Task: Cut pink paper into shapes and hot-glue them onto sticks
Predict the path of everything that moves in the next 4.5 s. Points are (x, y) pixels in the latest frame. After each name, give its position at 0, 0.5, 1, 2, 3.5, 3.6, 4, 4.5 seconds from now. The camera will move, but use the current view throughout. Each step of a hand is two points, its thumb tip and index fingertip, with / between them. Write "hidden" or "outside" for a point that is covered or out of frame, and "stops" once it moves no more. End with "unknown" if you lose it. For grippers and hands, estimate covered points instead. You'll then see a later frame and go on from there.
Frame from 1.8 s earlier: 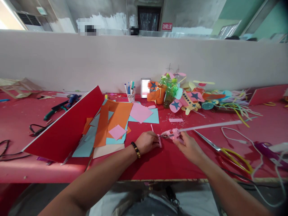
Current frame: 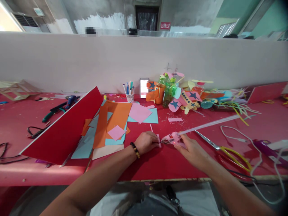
pink hot glue gun: (174, 138) (175, 142) (194, 136) (196, 136) (194, 134) (197, 128) (196, 122) (196, 124)
right hand: (176, 144)/(175, 136) (178, 148)/(176, 142) (195, 139)/(195, 140) (197, 139)/(194, 140) (192, 141)/(194, 139) (194, 136)/(195, 133) (195, 127)/(197, 125) (198, 127)/(201, 124)

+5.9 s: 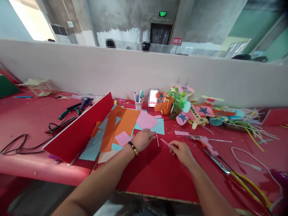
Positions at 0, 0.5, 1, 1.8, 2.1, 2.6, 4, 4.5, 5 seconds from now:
thin pink stick: (165, 142) (170, 138) (170, 138) (170, 138) (170, 138) (169, 138) (166, 128) hidden hidden
large pink paper sheet: (147, 121) (148, 120) (148, 119) (147, 112) (140, 110) (114, 136) (138, 128) (120, 129) (125, 132)
left hand: (155, 137)/(156, 135) (148, 132)/(145, 128) (151, 128)/(147, 128) (139, 117)/(141, 114) (127, 109)/(127, 108) (95, 148)/(106, 145) (142, 141)/(144, 131) (108, 138)/(117, 135) (101, 135)/(103, 137)
right hand: (169, 145)/(169, 149) (173, 142)/(172, 143) (173, 141)/(172, 142) (174, 141)/(172, 142) (173, 142)/(172, 143) (172, 144)/(170, 139) (163, 136)/(162, 133) stops

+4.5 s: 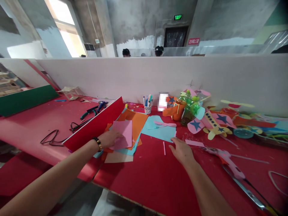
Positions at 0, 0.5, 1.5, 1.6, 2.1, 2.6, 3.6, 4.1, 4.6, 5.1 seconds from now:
thin pink stick: hidden hidden (176, 134) (170, 132) (135, 143) (149, 133) (177, 135) stops
large pink paper sheet: (122, 133) (121, 138) (121, 138) (121, 138) (124, 140) (127, 134) stops
left hand: (116, 140)/(124, 137) (110, 136)/(111, 138) (74, 137)/(84, 133) (79, 146)/(90, 141) unknown
right hand: (172, 145)/(171, 140) (171, 145)/(171, 140) (172, 144)/(171, 138) (164, 144)/(164, 136) (134, 158)/(131, 150) (146, 146)/(145, 139) (174, 144)/(173, 142) stops

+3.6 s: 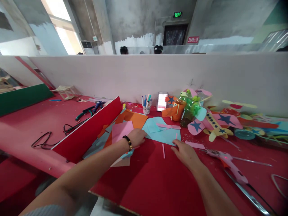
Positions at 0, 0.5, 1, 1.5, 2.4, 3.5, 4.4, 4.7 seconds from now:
thin pink stick: (176, 137) (177, 137) (178, 137) (178, 137) (168, 138) (170, 138) (180, 174) (179, 171)
large light blue paper sheet: (162, 132) (163, 131) (164, 132) (164, 130) (150, 133) stops
small light blue paper cutout: hidden hidden hidden hidden hidden (160, 136) (168, 169) (166, 167)
left hand: (143, 139)/(145, 137) (145, 135)/(145, 136) (142, 133)/(142, 136) (147, 131)/(148, 130) (131, 136)/(132, 138) (156, 144)/(155, 146) (173, 177)/(173, 178) (173, 176)/(179, 173)
right hand: (173, 146)/(173, 144) (173, 147)/(173, 144) (174, 147)/(174, 144) (174, 148)/(174, 144) (167, 150)/(164, 145) (170, 146)/(167, 144) (186, 180)/(185, 181) (183, 178)/(184, 179)

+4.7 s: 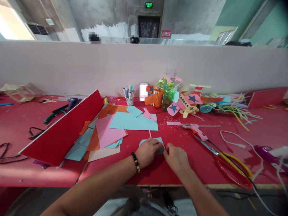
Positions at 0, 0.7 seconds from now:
right hand: (167, 149)/(168, 151) (207, 147)/(208, 145)

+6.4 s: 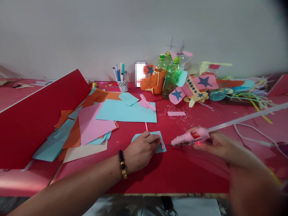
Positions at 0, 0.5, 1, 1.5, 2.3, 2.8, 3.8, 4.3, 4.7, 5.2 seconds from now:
pink hot glue gun: (196, 136) (203, 120) (207, 119) (217, 114) (222, 113) (223, 112) (222, 112) stops
left hand: (157, 150)/(160, 147) (160, 150)/(163, 144) (159, 150)/(161, 146) (159, 150)/(163, 143) (163, 154)/(168, 145) (163, 155)/(167, 144) (162, 155)/(166, 138) (162, 154)/(166, 143) (152, 135)/(149, 138) (146, 145)/(141, 137)
right hand: (194, 145)/(187, 139) (199, 126)/(199, 133) (201, 125)/(201, 133) (210, 120)/(209, 124) (215, 115)/(212, 117) (215, 116)/(213, 119) (214, 115)/(212, 120) (214, 115)/(211, 120) stops

